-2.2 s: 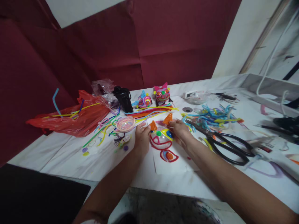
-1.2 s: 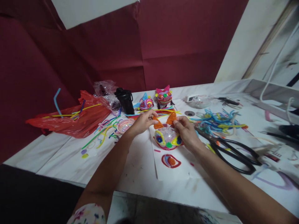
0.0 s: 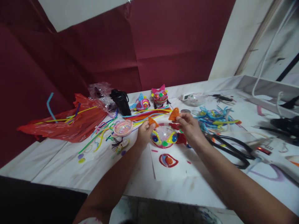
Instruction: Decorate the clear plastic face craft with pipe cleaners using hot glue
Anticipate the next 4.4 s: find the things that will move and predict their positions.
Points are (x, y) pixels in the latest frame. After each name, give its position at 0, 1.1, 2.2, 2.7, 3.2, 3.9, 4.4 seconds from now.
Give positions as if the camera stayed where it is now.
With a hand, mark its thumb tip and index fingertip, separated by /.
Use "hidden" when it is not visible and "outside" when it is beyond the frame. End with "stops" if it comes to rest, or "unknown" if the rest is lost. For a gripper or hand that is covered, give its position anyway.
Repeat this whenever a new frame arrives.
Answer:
clear plastic face dome with blue eyes: (164, 136) (170, 136) (162, 137) (170, 134) (173, 131) (184, 126) (179, 139)
clear plastic dome with pink rim: (123, 128) (123, 128) (145, 124) (159, 124) (158, 126) (156, 125) (157, 122)
orange pipe cleaner triangle: (153, 123) (151, 130) hidden hidden hidden hidden hidden
orange pipe cleaner triangle: (174, 114) (181, 150) stops
left hand: (156, 123)/(155, 124) (154, 129)/(151, 129) (150, 137)/(137, 112) (162, 144)/(148, 115) (147, 124)/(151, 119) (150, 123)/(150, 116) (151, 117)/(150, 117)
right hand: (176, 117)/(178, 118) (175, 130)/(174, 124) (177, 128)/(170, 120) (185, 126)/(177, 117) (187, 124)/(180, 116) (196, 117)/(191, 111) (189, 127)/(181, 120)

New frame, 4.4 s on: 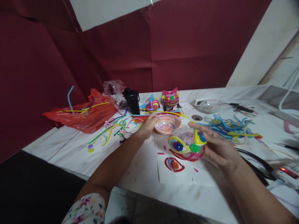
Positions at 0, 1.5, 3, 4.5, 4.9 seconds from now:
clear plastic face dome with blue eyes: (188, 144) (178, 148) (179, 135) (185, 130) (181, 130)
clear plastic dome with pink rim: (167, 124) (167, 122) hidden (182, 117) (178, 119)
left hand: (161, 118)/(160, 117) (160, 119)/(162, 111) unknown
right hand: (201, 133)/(192, 124) (191, 139)/(181, 128) (195, 130)/(191, 122) (205, 123)/(198, 118) (201, 125)/(196, 123)

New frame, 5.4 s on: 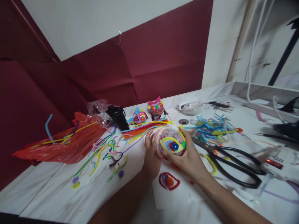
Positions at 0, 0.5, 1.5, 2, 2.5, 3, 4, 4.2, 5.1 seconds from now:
clear plastic face dome with blue eyes: (172, 144) (171, 146) (170, 147) (169, 146) (169, 146) (169, 147) (163, 140) (164, 143) (162, 138)
clear plastic dome with pink rim: (159, 139) (158, 139) (159, 137) (159, 136) (159, 136) (159, 137) (159, 130) (160, 131) (168, 132)
left hand: (156, 140)/(154, 131) (156, 140)/(154, 131) (155, 140)/(154, 131) (154, 141)/(154, 132) (155, 140)/(156, 133) (156, 141)/(156, 133) (166, 156)/(152, 128) (163, 159)/(153, 128) (147, 135)/(160, 132)
right hand: (162, 151)/(179, 128) (162, 155)/(177, 128) (163, 156)/(175, 129) (162, 155)/(173, 129) (162, 156)/(173, 130) (163, 157)/(173, 131) (166, 152)/(176, 125) (168, 150)/(171, 129) (166, 148)/(173, 126)

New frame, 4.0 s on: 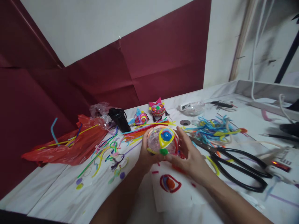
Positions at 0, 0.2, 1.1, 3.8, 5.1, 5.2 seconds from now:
clear plastic face dome with blue eyes: (163, 141) (163, 144) (162, 140) (167, 146) (164, 147) (164, 147)
clear plastic dome with pink rim: (159, 131) (159, 133) (168, 134) (163, 136) (160, 137) (160, 137)
left hand: (165, 158)/(152, 129) (162, 161)/(153, 130) (147, 137)/(160, 134) unknown
right hand: (165, 154)/(176, 127) (167, 152)/(170, 130) (166, 150)/(173, 127) (168, 147)/(171, 133) (162, 156)/(169, 130) (163, 156)/(169, 129)

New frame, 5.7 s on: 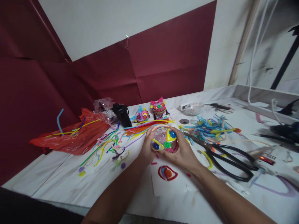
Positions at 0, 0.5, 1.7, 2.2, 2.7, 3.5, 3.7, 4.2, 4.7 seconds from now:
clear plastic face dome with blue eyes: (165, 140) (164, 141) (165, 141) (166, 139) (165, 140) (165, 139) (165, 139) (161, 139) (155, 134)
clear plastic dome with pink rim: (161, 131) (161, 131) (161, 131) (162, 130) (161, 130) (162, 130) (162, 130) (157, 130) (149, 129)
left hand: (153, 130)/(156, 127) (152, 129)/(158, 127) (155, 132)/(158, 127) (160, 143)/(158, 128) (160, 143)/(157, 127) (165, 147)/(157, 126) (164, 145)/(157, 127) (161, 145)/(154, 127) (154, 139)/(149, 126)
right hand: (162, 150)/(167, 127) (162, 150)/(168, 127) (162, 150)/(168, 128) (163, 148)/(169, 127) (161, 148)/(170, 125) (161, 148)/(173, 127) (162, 149)/(175, 126) (170, 139)/(174, 124) (185, 129)/(181, 129)

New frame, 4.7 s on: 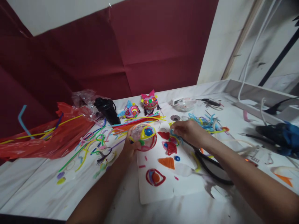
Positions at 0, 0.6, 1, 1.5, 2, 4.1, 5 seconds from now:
clear plastic face dome with blue eyes: (143, 137) (144, 137) (143, 138) (149, 142) (148, 141) (154, 144) (154, 142)
clear plastic dome with pink rim: (137, 131) (138, 133) (138, 132) (143, 134) (143, 134) (149, 135) (151, 133)
red pipe cleaner ear piece: (164, 134) (163, 135) (164, 133) (166, 124) (169, 129) hidden hidden
left hand: (142, 143)/(137, 126) (141, 143)/(136, 126) (139, 142)/(139, 129) (147, 157)/(141, 129) (144, 152)/(141, 128) (146, 155)/(147, 130) (145, 146)/(148, 130)
right hand: (176, 130)/(171, 130) (167, 138)/(163, 136) (166, 134)/(167, 134) (164, 128)/(167, 125) (167, 131)/(169, 131) (155, 156)/(159, 134) unknown

